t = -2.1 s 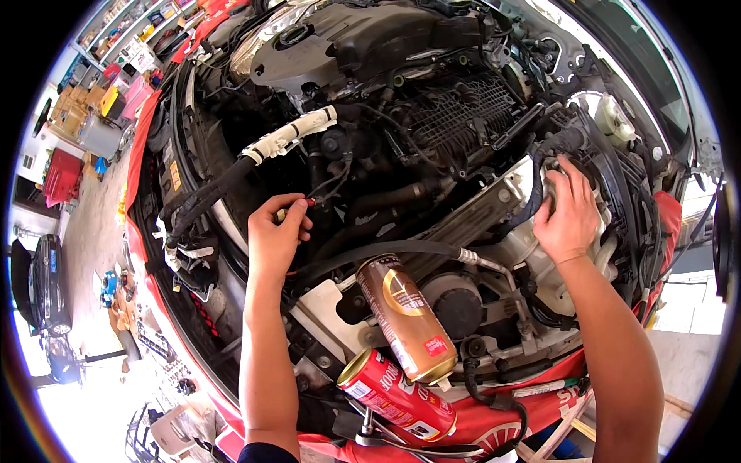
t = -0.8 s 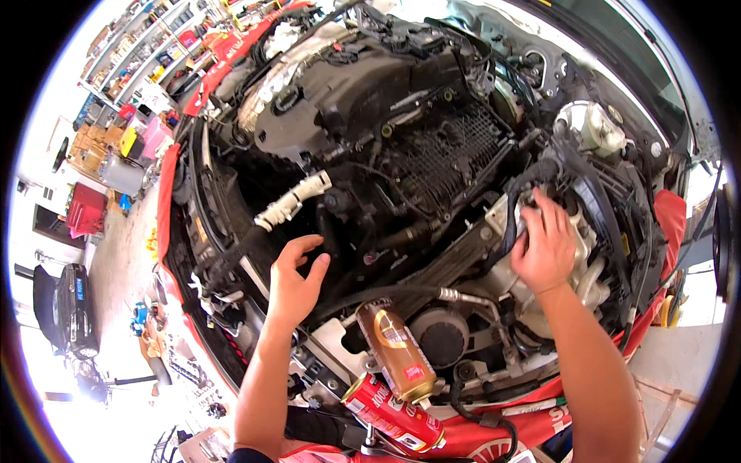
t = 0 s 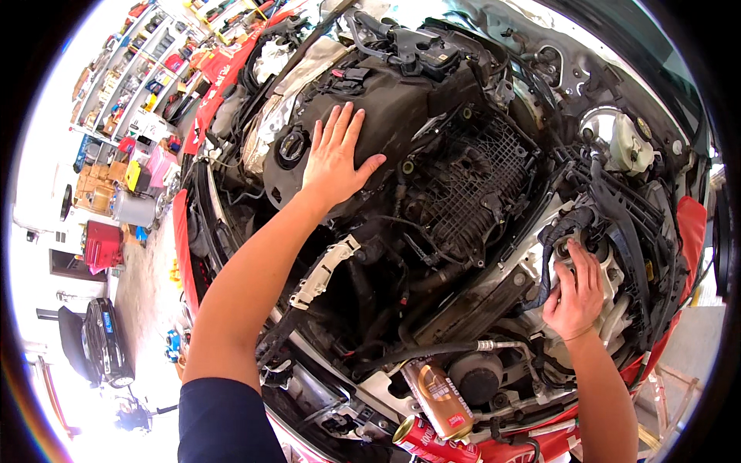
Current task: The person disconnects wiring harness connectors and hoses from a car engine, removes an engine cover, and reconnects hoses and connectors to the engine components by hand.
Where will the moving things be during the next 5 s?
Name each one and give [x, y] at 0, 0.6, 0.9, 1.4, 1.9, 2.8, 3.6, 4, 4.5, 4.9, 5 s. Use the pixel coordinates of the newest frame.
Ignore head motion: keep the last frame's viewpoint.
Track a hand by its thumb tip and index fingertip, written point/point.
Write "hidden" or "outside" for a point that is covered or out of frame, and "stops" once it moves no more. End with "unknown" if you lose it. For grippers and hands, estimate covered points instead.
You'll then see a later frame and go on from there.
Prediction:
black hose assembly with valve: hidden hidden hidden hidden hidden [600, 383] [635, 383] [625, 449] outside outside outside
left hand: [377, 151]/[356, 109] [381, 94]/[362, 84] [406, 101]/[394, 70] [412, 105]/[397, 74] [421, 109]/[400, 77] [393, 411]/[381, 384] outside outside outside outside outside
right hand: [561, 285]/[561, 264] [562, 287]/[562, 264] [561, 287]/[560, 266] [560, 289]/[560, 266] [561, 288]/[564, 265] [532, 277]/[531, 248] [684, 330]/[671, 329] unknown

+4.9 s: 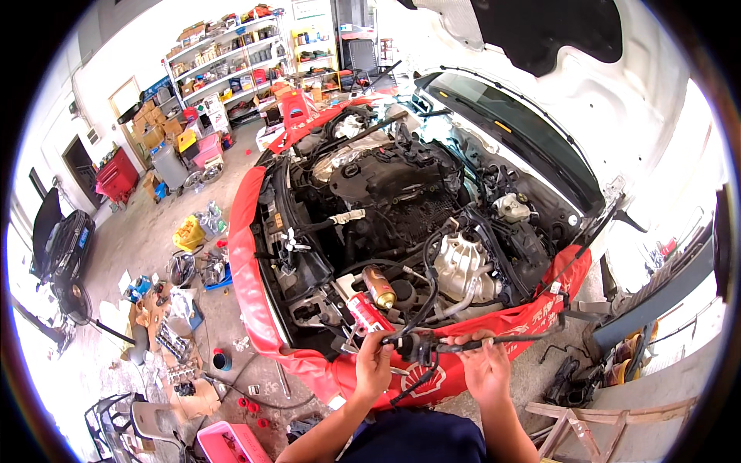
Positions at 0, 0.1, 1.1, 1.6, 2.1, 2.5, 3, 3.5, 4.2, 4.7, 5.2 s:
black hose assembly with valve: [418, 348] [401, 354] [309, 308] [308, 294] [301, 280] [307, 273] [316, 284] [390, 376] [500, 390] [510, 321] [497, 338]
left hand: [390, 343]/[391, 334] [377, 340]/[378, 333] [285, 262]/[289, 255] [287, 241]/[295, 239] [277, 222]/[285, 222] [293, 207]/[300, 211] [295, 251]/[305, 250] [369, 367]/[375, 355] [499, 401]/[501, 377] [502, 332]/[504, 310] [480, 308]/[479, 300]
right hand: [491, 343]/[478, 336] [485, 350]/[469, 341] [438, 366]/[432, 359] [411, 356]/[412, 359] [365, 330]/[368, 342] [357, 339]/[364, 341] [388, 329]/[390, 324] [435, 346]/[417, 346] [553, 382]/[541, 383] [552, 319]/[545, 317] [547, 330]/[534, 317]

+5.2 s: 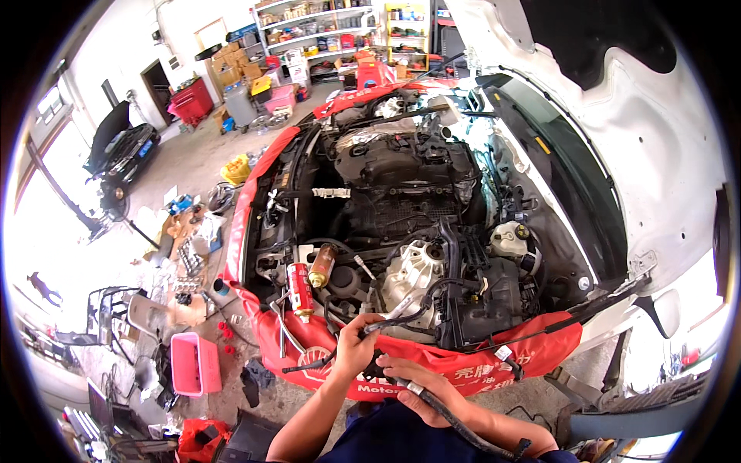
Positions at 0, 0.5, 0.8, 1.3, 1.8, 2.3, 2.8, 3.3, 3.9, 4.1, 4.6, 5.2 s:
black hose assembly with valve: [380, 366] [405, 384] [403, 377] [409, 309] [432, 256] [396, 235] [377, 235] [377, 244] [380, 239] [379, 239] [404, 247] [447, 313]
left hand: [378, 326]/[381, 317] [381, 362]/[384, 358] [381, 355]/[383, 350] [293, 305]/[295, 295] [251, 299]/[235, 284] [252, 294]/[230, 285] [251, 297]/[230, 286] [251, 297]/[232, 287] [251, 296]/[232, 285] [250, 300]/[231, 289] [253, 297]/[235, 286] [294, 296]/[284, 272]
right hand: [401, 391]/[390, 367] [412, 392]/[412, 361] [399, 396]/[411, 351] [410, 294]/[430, 281] [440, 218]/[451, 219] [403, 205]/[414, 210] [378, 211]/[395, 214] [383, 212]/[398, 229] [388, 207]/[403, 225] [389, 214]/[401, 226] [441, 237]/[419, 205] [502, 313]/[474, 259]

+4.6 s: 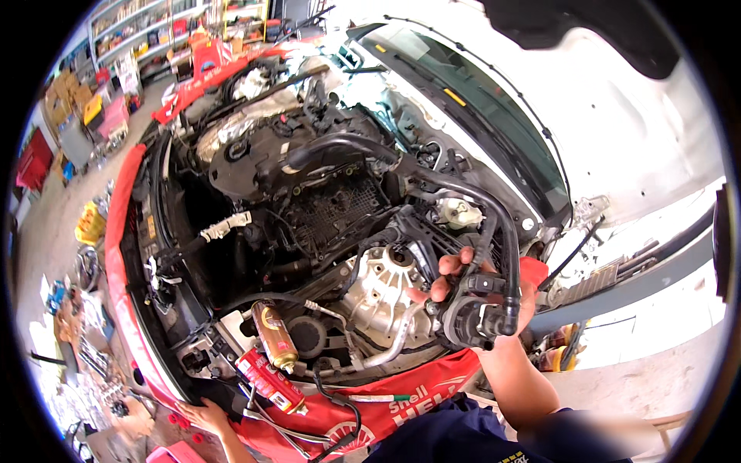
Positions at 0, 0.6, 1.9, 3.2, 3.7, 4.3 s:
black hose assembly with valve: [472, 317] [562, 363] [467, 369] [284, 254] [278, 253] [276, 258]
left hand: [199, 399]/[175, 401] [307, 424]/[270, 406] [441, 366]/[439, 345] [284, 252]/[282, 261] [285, 252]/[289, 252] [278, 246]/[278, 256]
right hand: [517, 287]/[467, 251] [596, 334]/[571, 304] [491, 372]/[488, 354] [299, 261]/[297, 255] [292, 260]/[288, 246] [289, 267]/[292, 254]

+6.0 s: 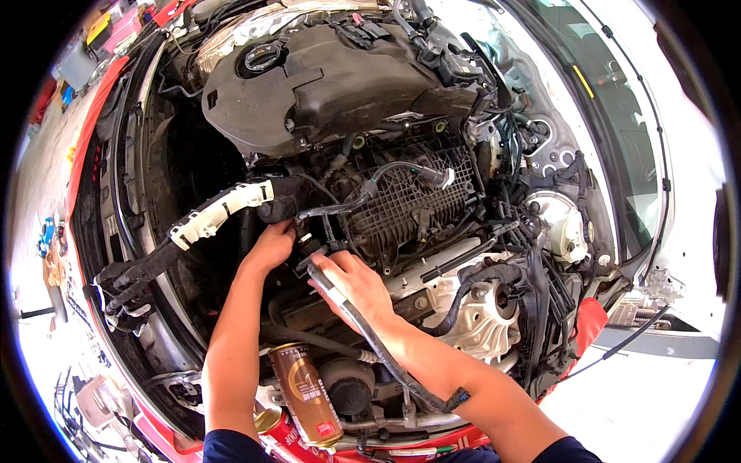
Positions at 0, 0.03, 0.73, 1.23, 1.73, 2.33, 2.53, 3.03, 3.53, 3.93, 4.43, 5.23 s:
black hose assembly with valve: [317, 257] [316, 257] [353, 366] [366, 340] [385, 303] [462, 223] [456, 229] [488, 320] [562, 405] [551, 397] [559, 387] [241, 330]
black wiring harness with white plastic guide: [182, 236] [182, 236] [182, 236] [182, 236] [182, 236] [182, 236] [182, 236] [182, 236] [193, 227] [365, 121] [427, 162] [394, 157]
left hand: [298, 224]/[297, 223] [298, 224]/[298, 223] [313, 220]/[305, 219] [317, 214]/[317, 217] [335, 212]/[330, 230] [341, 208]/[332, 223] [339, 208]/[330, 224] [336, 209]/[322, 228] [229, 220]/[213, 185] [433, 126]/[403, 87] [447, 146]/[453, 109] [197, 200]/[221, 215]
right hand: [320, 282]/[317, 259] [319, 282]/[317, 259] [328, 332]/[338, 314] [338, 305]/[353, 299] [329, 277]/[349, 268] [385, 225]/[402, 211] [384, 230]/[394, 212] [426, 285]/[425, 266] [582, 425]/[576, 405] [552, 441]/[543, 428] [548, 448]/[545, 434] [386, 343]/[376, 273]

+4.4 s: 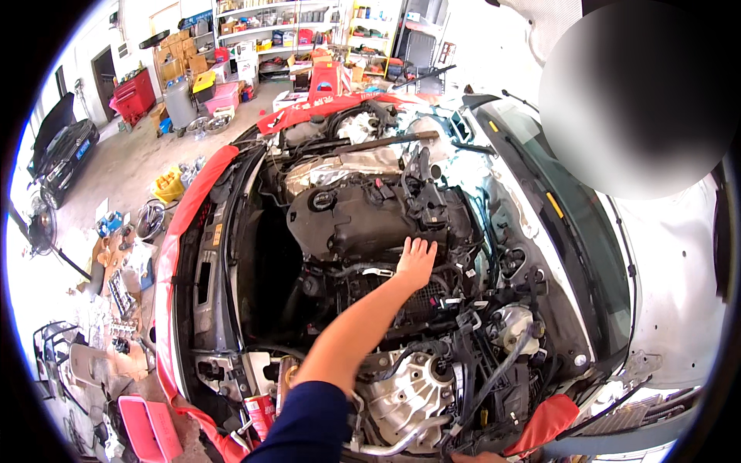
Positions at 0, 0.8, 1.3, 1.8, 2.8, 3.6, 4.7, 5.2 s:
black hose assembly with valve: [465, 422] [275, 335] [313, 332] [318, 336] [262, 327] [309, 282] [260, 347] [307, 384]
left hand: [427, 268]/[433, 244] [279, 263]/[288, 275] [303, 267]/[314, 278] [311, 268]/[320, 275] [335, 315]/[353, 307] [279, 257]/[326, 259] [232, 279]/[274, 272] [330, 301]/[325, 319]
right hand: outside [347, 350]/[351, 316] [380, 312]/[385, 286] [406, 299]/[407, 278] [347, 322]/[359, 320] [413, 210]/[413, 224] [381, 301]/[376, 314] [428, 293]/[418, 308]

